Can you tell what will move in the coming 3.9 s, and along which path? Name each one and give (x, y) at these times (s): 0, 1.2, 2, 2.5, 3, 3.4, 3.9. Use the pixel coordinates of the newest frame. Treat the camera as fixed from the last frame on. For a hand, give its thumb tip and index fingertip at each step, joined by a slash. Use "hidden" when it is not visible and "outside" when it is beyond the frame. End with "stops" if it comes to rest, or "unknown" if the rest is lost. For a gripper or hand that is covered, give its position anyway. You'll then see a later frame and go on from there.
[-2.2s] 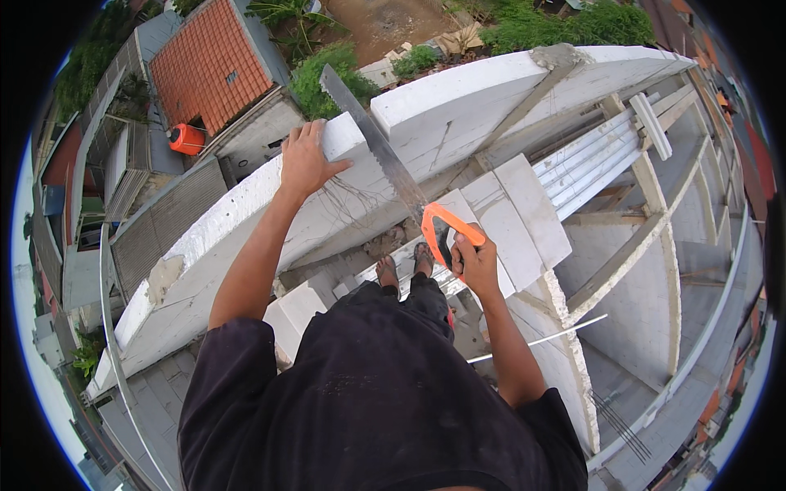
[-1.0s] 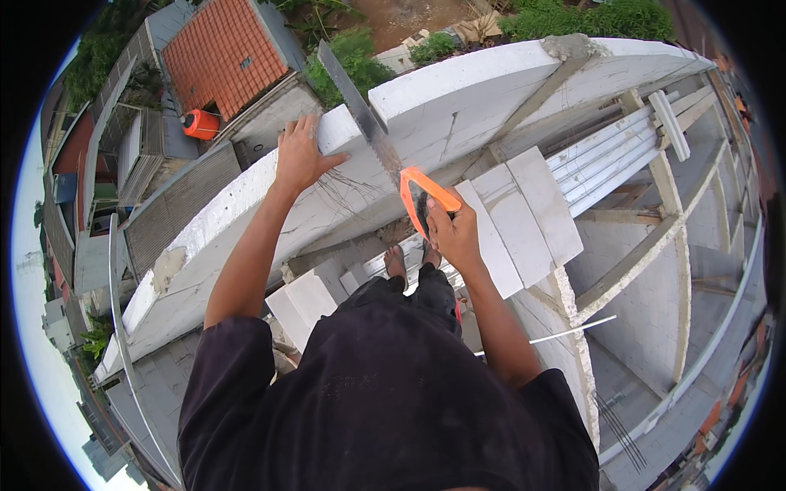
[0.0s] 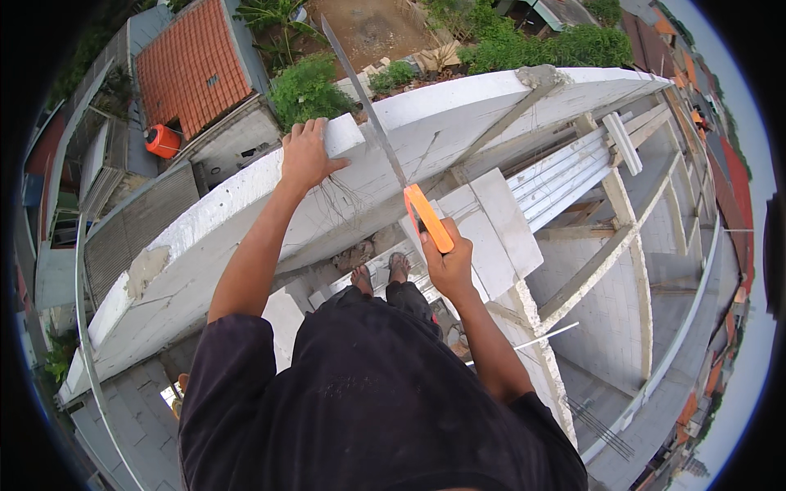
hand saw with orange handle: (392, 157) (398, 174) (392, 176) (393, 166) (387, 174) (398, 174) (442, 157)
left hand: (344, 163)/(323, 121) (341, 162)/(321, 120) (339, 163)/(318, 122) (341, 163)/(319, 124) (343, 164)/(322, 121) (342, 163)/(320, 122) (358, 152)/(331, 103)
right hand: (418, 230)/(427, 228) (424, 242)/(426, 244) (432, 225)/(428, 233) (424, 237)/(426, 240) (415, 242)/(424, 245) (423, 241)/(432, 243) (480, 259)/(473, 263)

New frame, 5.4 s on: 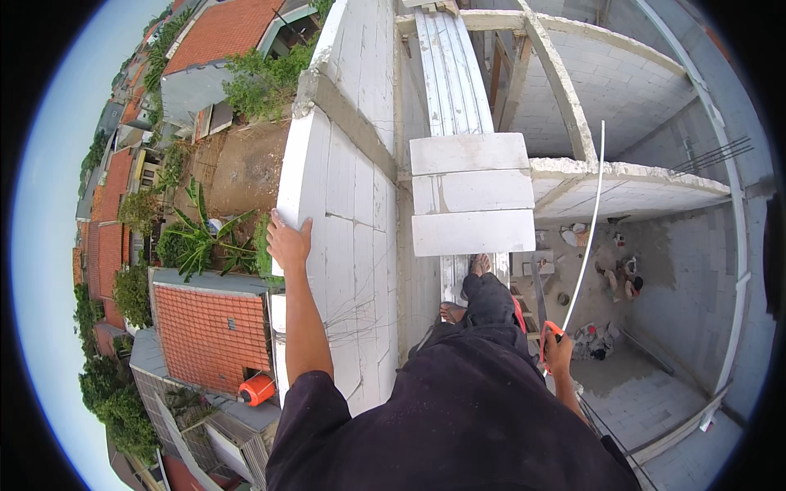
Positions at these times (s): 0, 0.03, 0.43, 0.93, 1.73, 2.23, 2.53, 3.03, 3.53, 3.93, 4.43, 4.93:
hand saw with orange handle: (542, 309) (540, 309) (551, 276) (561, 250) (535, 141) (521, 67) (546, 86) (502, 32) (470, 35) (471, 26) outside outside
left hand: (308, 222)/(271, 211) (308, 222)/(271, 211) (308, 228)/(270, 216) (306, 229)/(269, 217) (310, 172)/(273, 160) (316, 183)/(278, 168) (321, 184)/(283, 170) (321, 183)/(285, 175) (316, 203)/(282, 198) (296, 50)/(284, 61) (326, 53)/(314, 65) (325, 52)/(313, 64)
right hand: (549, 329)/(552, 329) (549, 333)/(552, 333) (561, 294)/(562, 295) (576, 274)/(580, 275) (559, 153)/(564, 154) (540, 64)/(552, 73) (565, 86)/(576, 96) (532, 38)/(536, 45) (493, 31)/(497, 36) (489, 21)/(494, 26) outside outside

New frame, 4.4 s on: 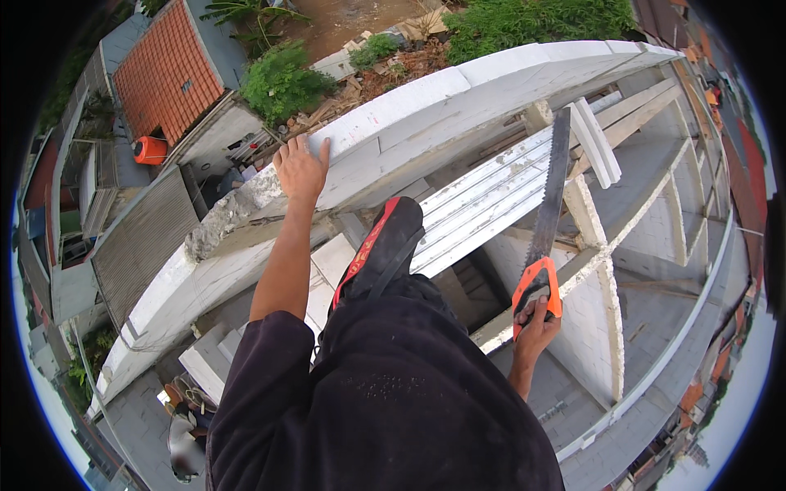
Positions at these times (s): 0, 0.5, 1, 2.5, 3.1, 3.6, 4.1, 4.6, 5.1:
hand saw with orange handle: (547, 223) (524, 212) (428, 168) (404, 166) (404, 159) (378, 164) (373, 161) (376, 164) (376, 170)
left hand: (327, 142)/(304, 138) (327, 141)/(302, 137) (335, 134)/(310, 129) (341, 127)/(318, 125) (341, 125)/(318, 124) (352, 120)/(331, 121) (351, 122)/(330, 127) (346, 122)/(324, 124) (344, 124)/(323, 125)
right hand: (544, 297)/(537, 302) (524, 308)/(517, 310) (460, 275)/(459, 274) (441, 240)/(441, 239) (440, 235)/(440, 236) (426, 228)/(426, 231) (429, 226)/(427, 213) (425, 230)/(424, 208) (414, 237)/(418, 208)

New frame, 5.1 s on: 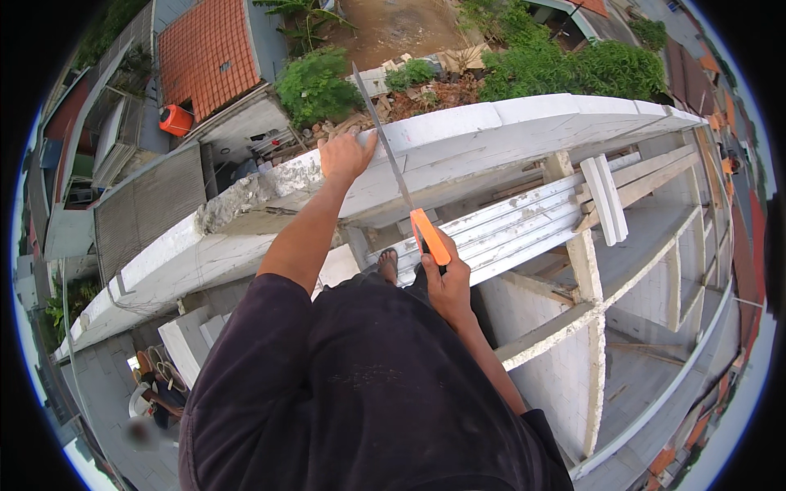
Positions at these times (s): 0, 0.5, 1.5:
right hand: (425, 255)/(433, 229) (429, 254)/(434, 238) (427, 254)/(432, 248)

